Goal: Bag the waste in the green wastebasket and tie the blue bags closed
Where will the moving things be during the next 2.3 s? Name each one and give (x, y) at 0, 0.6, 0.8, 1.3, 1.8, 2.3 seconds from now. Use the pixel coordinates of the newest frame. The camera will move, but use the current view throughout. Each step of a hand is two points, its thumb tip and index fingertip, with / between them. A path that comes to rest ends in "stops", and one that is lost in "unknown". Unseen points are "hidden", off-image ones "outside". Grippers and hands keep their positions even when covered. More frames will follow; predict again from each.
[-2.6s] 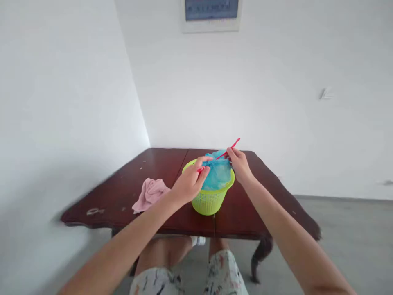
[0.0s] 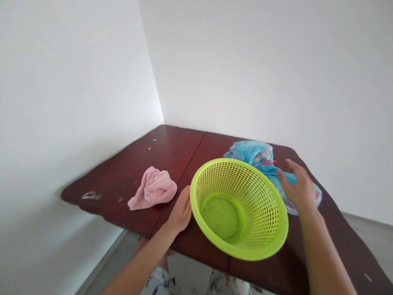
left hand: (194, 198)/(201, 189) (195, 197)/(201, 192) (195, 196)/(201, 194) (196, 197)/(200, 202) stops
right hand: (277, 172)/(283, 160) (279, 210)/(320, 204) (279, 206)/(321, 203) (294, 209)/(320, 208) (277, 221)/(302, 211) (278, 222)/(292, 210)

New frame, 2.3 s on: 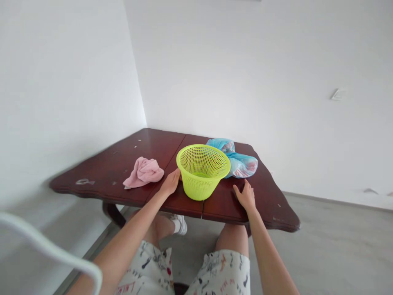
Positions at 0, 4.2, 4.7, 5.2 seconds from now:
pink cloth: (144, 172) (173, 163) (135, 183) (143, 167)
left hand: (180, 170)/(183, 177) (181, 172)/(186, 167) unknown
right hand: (235, 185)/(245, 179) (185, 173)/(179, 150) (140, 203)/(147, 174) (188, 232)/(181, 214)

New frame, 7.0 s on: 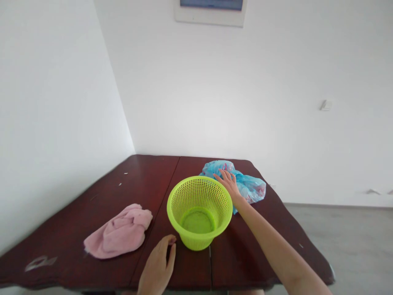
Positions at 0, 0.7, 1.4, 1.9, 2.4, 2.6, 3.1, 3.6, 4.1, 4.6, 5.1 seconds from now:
blue drawstring trash bag: (217, 170) (216, 164) (246, 161) outside outside outside outside outside outside outside outside
left hand: (172, 245)/(174, 240) (171, 246)/(174, 242) (161, 247)/(169, 250) outside (217, 294)/(225, 271) (209, 289)/(210, 276) outside outside outside outside outside
right hand: (219, 185)/(214, 177) (216, 139)/(217, 141) (313, 84)/(312, 90) outside outside/(239, 273) outside (236, 286)/outside (227, 289)/outside outside (249, 272)/(257, 289) (267, 253)/(268, 259)

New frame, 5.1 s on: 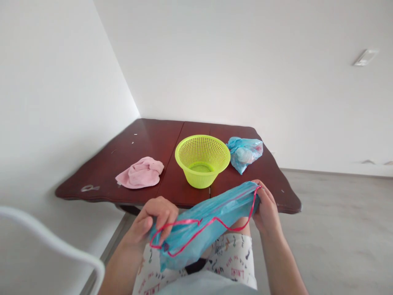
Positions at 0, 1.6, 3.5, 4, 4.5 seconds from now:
blue drawstring trash bag: (206, 227) (210, 252) (266, 213) (259, 204) (256, 183)
crumpled white and orange plastic waste: hidden (211, 241) hidden hidden (309, 181)
left hand: (151, 221)/(152, 236) (190, 191)/(191, 197) (237, 223)/(243, 196) (231, 186)/(234, 180) (232, 204)/(225, 186)
right hand: (252, 184)/(252, 189) (227, 225)/(225, 227) unknown

